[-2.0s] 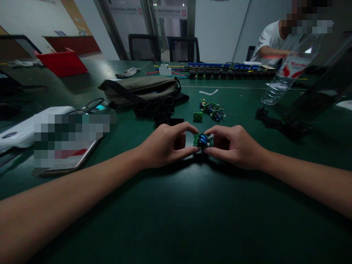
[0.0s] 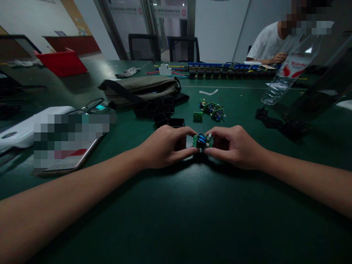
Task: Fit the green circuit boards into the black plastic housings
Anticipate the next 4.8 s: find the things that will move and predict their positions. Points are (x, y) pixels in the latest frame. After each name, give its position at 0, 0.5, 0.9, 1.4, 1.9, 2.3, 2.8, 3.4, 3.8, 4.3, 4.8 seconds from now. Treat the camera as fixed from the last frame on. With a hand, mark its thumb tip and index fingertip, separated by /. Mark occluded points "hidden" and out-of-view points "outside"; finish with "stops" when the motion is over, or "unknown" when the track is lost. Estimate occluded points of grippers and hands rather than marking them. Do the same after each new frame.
green circuit board with blue components: (202, 142) (202, 142) (202, 142) (202, 143) (202, 143) (202, 142) (202, 141) (202, 141) (202, 141) (205, 134) (204, 132)
black plastic housing marked SPD: (177, 122) (177, 122) (177, 122) (177, 122) (177, 122) (177, 122) (177, 122) (177, 122) (177, 122) (179, 126) (186, 134)
left hand: (196, 152)/(198, 141) (196, 151)/(198, 140) (196, 153)/(198, 141) (195, 152)/(198, 141) (195, 152)/(198, 141) (197, 153)/(198, 143) (198, 150)/(199, 144) (197, 151)/(198, 142) (199, 150)/(193, 130) (182, 136)/(180, 128) (190, 139)/(189, 132)
right hand: (204, 153)/(203, 145) (204, 153)/(203, 144) (204, 154)/(204, 146) (204, 154)/(205, 146) (205, 155)/(206, 147) (204, 154)/(206, 148) (204, 151)/(209, 152) (205, 150)/(201, 142) (205, 149)/(200, 139) (209, 140)/(206, 129) (221, 136)/(222, 123)

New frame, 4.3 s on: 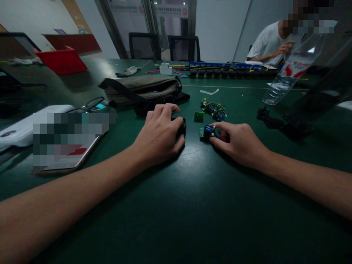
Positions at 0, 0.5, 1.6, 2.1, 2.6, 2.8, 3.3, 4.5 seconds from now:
black plastic housing marked SPD: (180, 126) (188, 134) (197, 151) stops
left hand: (183, 136)/(181, 127) (191, 139)/(191, 132) (197, 165)/(193, 154) stops
right hand: (211, 140)/(207, 129) (222, 136)/(223, 122) (211, 164)/(209, 148) (210, 162)/(201, 144) (210, 162)/(201, 145) (209, 162)/(201, 145) (209, 162)/(199, 145) (209, 162)/(198, 144)

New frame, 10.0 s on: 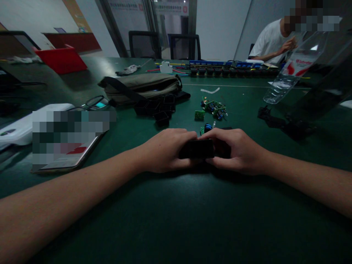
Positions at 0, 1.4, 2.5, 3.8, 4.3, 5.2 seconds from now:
left hand: (197, 161)/(194, 151) (197, 162)/(193, 151) (195, 162)/(194, 150) (198, 157)/(195, 145) (193, 152)/(200, 132) (198, 159)/(195, 150)
right hand: (210, 161)/(199, 144) (209, 161)/(200, 144) (208, 166)/(200, 144) (209, 164)/(203, 142) (208, 162)/(202, 137) (209, 158)/(203, 140)

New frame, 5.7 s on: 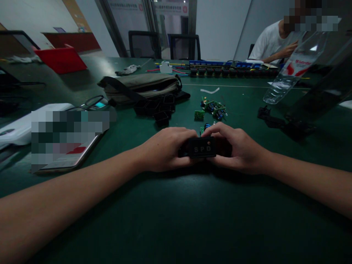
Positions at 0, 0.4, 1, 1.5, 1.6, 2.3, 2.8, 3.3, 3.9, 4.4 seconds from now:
black plastic housing marked SPD: (202, 147) (202, 146) (202, 146) (203, 147) (203, 148) (204, 164) (206, 167) (207, 162) (210, 141) (205, 138)
left hand: (198, 159)/(194, 151) (200, 161)/(195, 151) (200, 164)/(193, 154) (201, 164)/(193, 155) (202, 165)/(193, 156) (203, 179)/(191, 169) (203, 184)/(190, 169) (205, 181)/(192, 166) (206, 156)/(200, 140) (207, 153)/(200, 135)
right hand: (211, 159)/(203, 141) (213, 156)/(203, 140) (210, 160)/(202, 145) (208, 161)/(200, 146) (208, 161)/(200, 147) (212, 180)/(200, 162) (215, 180)/(200, 164) (214, 177)/(200, 163) (210, 158)/(209, 138) (211, 153)/(205, 133)

